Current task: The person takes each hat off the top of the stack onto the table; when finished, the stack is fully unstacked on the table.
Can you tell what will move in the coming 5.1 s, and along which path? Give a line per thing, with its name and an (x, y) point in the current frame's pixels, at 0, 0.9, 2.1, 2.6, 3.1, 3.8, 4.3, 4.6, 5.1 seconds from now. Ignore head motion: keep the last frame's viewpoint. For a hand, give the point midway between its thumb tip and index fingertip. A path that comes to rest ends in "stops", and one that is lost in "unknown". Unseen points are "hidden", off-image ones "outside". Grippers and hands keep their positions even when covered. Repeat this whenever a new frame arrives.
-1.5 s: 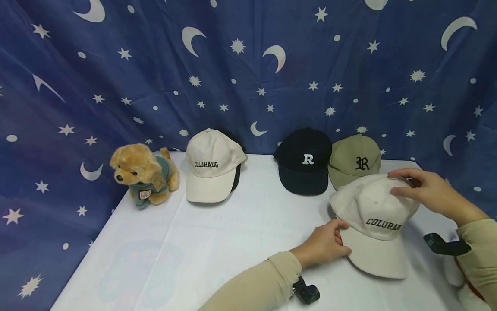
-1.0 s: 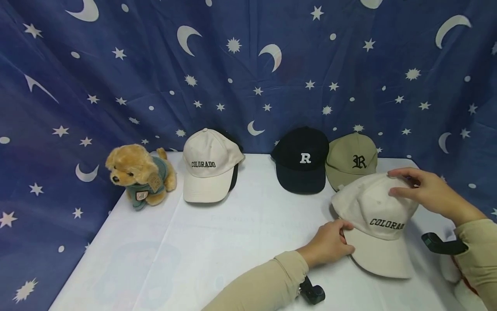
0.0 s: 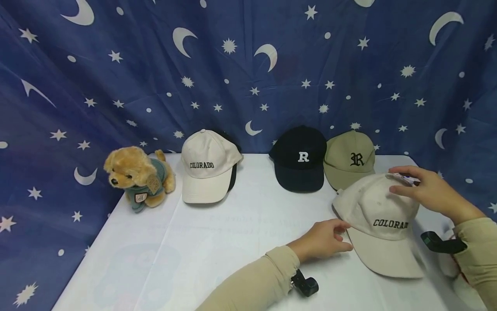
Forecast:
left hand: (350, 237) (304, 205) (225, 195) (204, 192) (189, 192) stops
right hand: (386, 179) (372, 168) (293, 171) (265, 165) (252, 160) (236, 152) (228, 150) (218, 151) (218, 153)

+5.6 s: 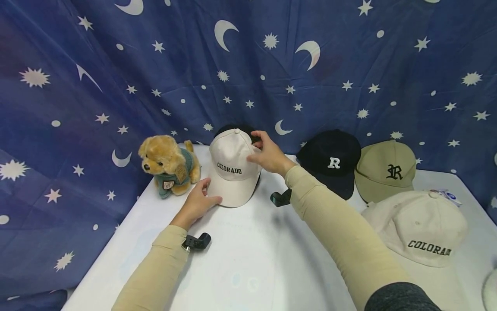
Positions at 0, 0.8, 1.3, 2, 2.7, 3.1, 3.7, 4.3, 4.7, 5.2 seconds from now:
cream Colorado cap: (234, 168) (240, 171) (250, 176) (275, 183) (313, 197) (329, 206) (346, 216) (355, 220) (357, 219) (355, 222)
left hand: (214, 187) (218, 185) (225, 188) (243, 194) (275, 210) (291, 219) (307, 231) (316, 232) (317, 229) (314, 228)
right hand: (248, 147) (254, 145) (263, 152) (290, 156) (328, 167) (344, 174) (352, 179) (356, 182) (359, 183) (354, 185)

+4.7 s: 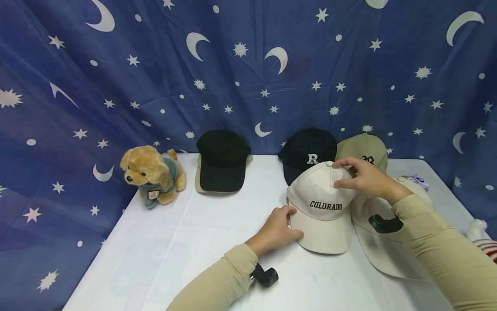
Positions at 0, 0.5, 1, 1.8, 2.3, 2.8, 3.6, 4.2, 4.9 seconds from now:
cream Colorado cap: (322, 206) (318, 208) (323, 212) (330, 212) (326, 201) stops
left hand: (298, 222) (295, 222) (300, 224) (307, 224) (294, 217) (262, 205) (221, 192) (210, 185) (210, 173)
right hand: (333, 175) (328, 178) (333, 181) (339, 179) (347, 169) (339, 175) (298, 181) (267, 169) (248, 156)

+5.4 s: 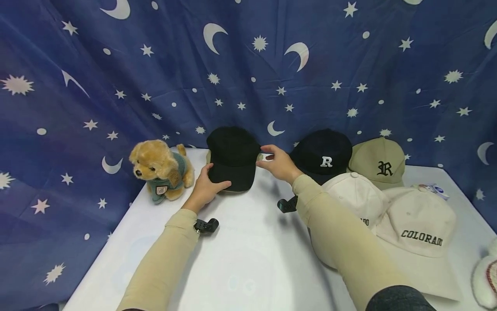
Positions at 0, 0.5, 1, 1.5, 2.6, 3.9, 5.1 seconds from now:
plain black cap: (233, 159) (233, 159) (232, 159) (232, 159) (238, 161) (255, 172) (269, 191)
right hand: (258, 156) (255, 154) (253, 152) (251, 147) (256, 145) (270, 145) (282, 159)

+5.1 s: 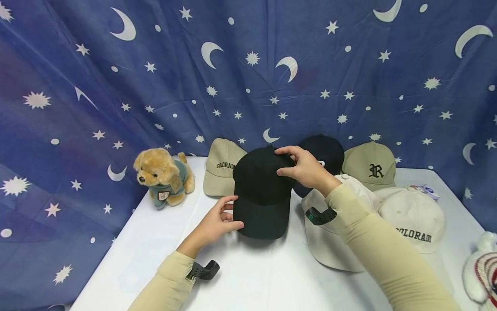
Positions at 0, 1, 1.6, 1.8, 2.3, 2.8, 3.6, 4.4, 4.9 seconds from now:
plain black cap: (263, 192) (272, 219) (274, 221) (274, 222) (272, 224) (272, 224) (272, 226) (269, 222) (269, 222)
left hand: (240, 210) (249, 235) (251, 236) (252, 236) (249, 235) (248, 232) (247, 230) (223, 199) (216, 185)
right hand: (275, 163) (287, 188) (287, 189) (287, 190) (285, 192) (285, 194) (289, 196) (293, 203) (291, 210)

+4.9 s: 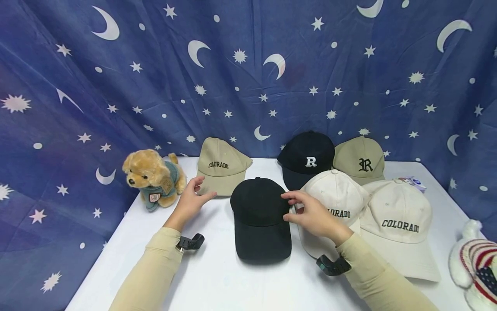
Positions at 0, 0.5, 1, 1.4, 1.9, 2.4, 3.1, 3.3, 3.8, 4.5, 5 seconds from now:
khaki Colorado cap: (221, 167) (221, 167) (220, 166) (221, 167) (220, 166) (222, 163) (222, 163) (222, 163) (224, 165) (241, 166) (245, 165)
left hand: (208, 184) (209, 179) (207, 180) (207, 180) (204, 188) (204, 183) (208, 179) (207, 178) (209, 178) (226, 178) (230, 177)
right hand: (282, 207) (277, 197) (272, 189) (272, 189) (273, 189) (274, 189) (276, 190) stops

